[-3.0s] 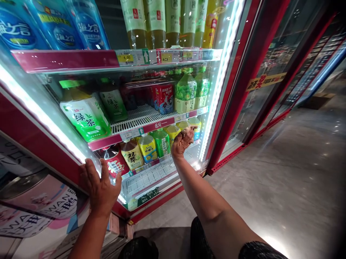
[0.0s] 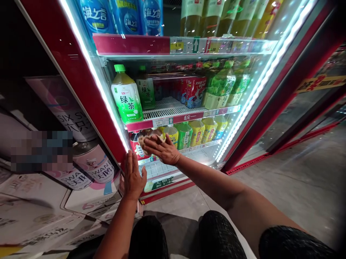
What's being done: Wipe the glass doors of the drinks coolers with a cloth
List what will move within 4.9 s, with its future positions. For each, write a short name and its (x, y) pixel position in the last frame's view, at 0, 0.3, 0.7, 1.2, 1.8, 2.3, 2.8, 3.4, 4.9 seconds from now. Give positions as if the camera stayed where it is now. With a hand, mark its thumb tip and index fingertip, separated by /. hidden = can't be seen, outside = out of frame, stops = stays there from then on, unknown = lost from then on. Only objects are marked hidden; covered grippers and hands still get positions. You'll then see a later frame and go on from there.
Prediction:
small beige cleaning cloth: (151, 139) (143, 151) (143, 156) (150, 149) (163, 147) (185, 146) (200, 140) (211, 139) hidden
left hand: (144, 166)/(134, 153) (142, 167)/(129, 156) (141, 170)/(125, 159) (142, 171)/(132, 157) (147, 170)/(139, 154) (151, 168)/(140, 153) (152, 167)/(146, 152) (152, 167)/(148, 152) (152, 170)/(148, 155)
right hand: (154, 151)/(141, 147) (149, 156)/(135, 155) (145, 163)/(134, 162) (153, 157)/(140, 155) (165, 154)/(157, 148) (177, 150)/(175, 142) (190, 146)/(197, 135) (204, 140)/(214, 131) unknown

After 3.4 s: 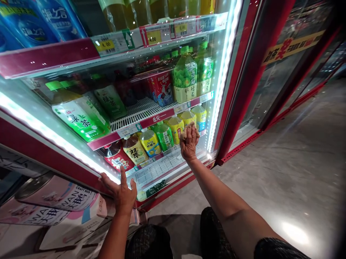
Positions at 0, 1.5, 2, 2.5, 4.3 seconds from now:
small beige cleaning cloth: (189, 134) hidden (207, 137) (194, 137) (180, 151)
left hand: (132, 179)/(122, 165) (134, 181)/(125, 168) (137, 184)/(127, 170) (138, 185)/(129, 171) (135, 187)/(130, 173)

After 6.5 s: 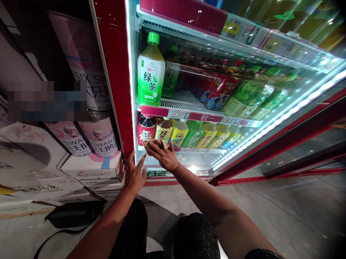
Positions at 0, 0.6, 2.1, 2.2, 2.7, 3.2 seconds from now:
small beige cleaning cloth: (155, 145) (141, 146) (159, 152) (162, 156) (170, 156) (180, 152)
right hand: (157, 153)/(144, 149) (143, 156)/(133, 150) (161, 160)/(151, 158) (163, 161)/(153, 160) (171, 162)/(161, 161) (180, 158)/(170, 155)

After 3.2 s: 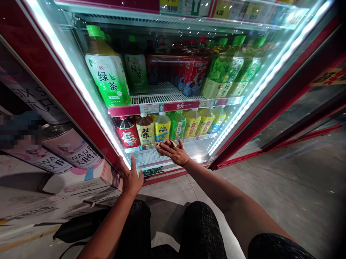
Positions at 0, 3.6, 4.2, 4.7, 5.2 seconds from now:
small beige cleaning cloth: (168, 146) (209, 142) (204, 149) (192, 149) (187, 147)
left hand: (140, 170)/(132, 156) (146, 169)/(136, 156) (146, 172)/(138, 157) (144, 173)/(138, 159) (148, 170)/(145, 156)
right hand: (169, 152)/(158, 151) (210, 140)/(217, 139) (205, 144)/(212, 144) (191, 146)/(201, 144) (182, 149)/(193, 144)

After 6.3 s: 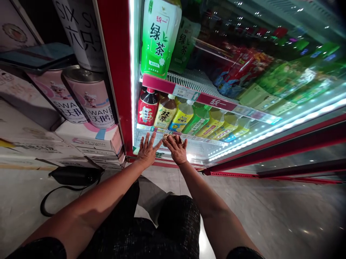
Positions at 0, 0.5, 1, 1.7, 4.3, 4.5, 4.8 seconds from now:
small beige cleaning cloth: (173, 140) (166, 134) (155, 137) (144, 131) (165, 145) (171, 143) (175, 143)
left hand: (153, 150)/(162, 140) (148, 151)/(153, 142) (143, 152)/(146, 141) (140, 153)/(140, 141) (146, 148)/(137, 135) unknown
right hand: (171, 146)/(164, 140) (165, 143)/(157, 137) (156, 143)/(147, 138) (146, 142)/(135, 135) (167, 150)/(157, 147) (172, 148)/(163, 145) (175, 149)/(166, 146)

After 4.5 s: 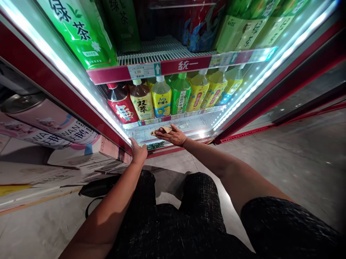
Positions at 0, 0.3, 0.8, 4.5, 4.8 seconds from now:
small beige cleaning cloth: (163, 131) (167, 129) (176, 127) (213, 130) (211, 132)
right hand: (167, 135)/(155, 136) (171, 134)/(160, 135) (177, 133)/(168, 130) (218, 126)/(220, 123) (213, 129)/(219, 127)

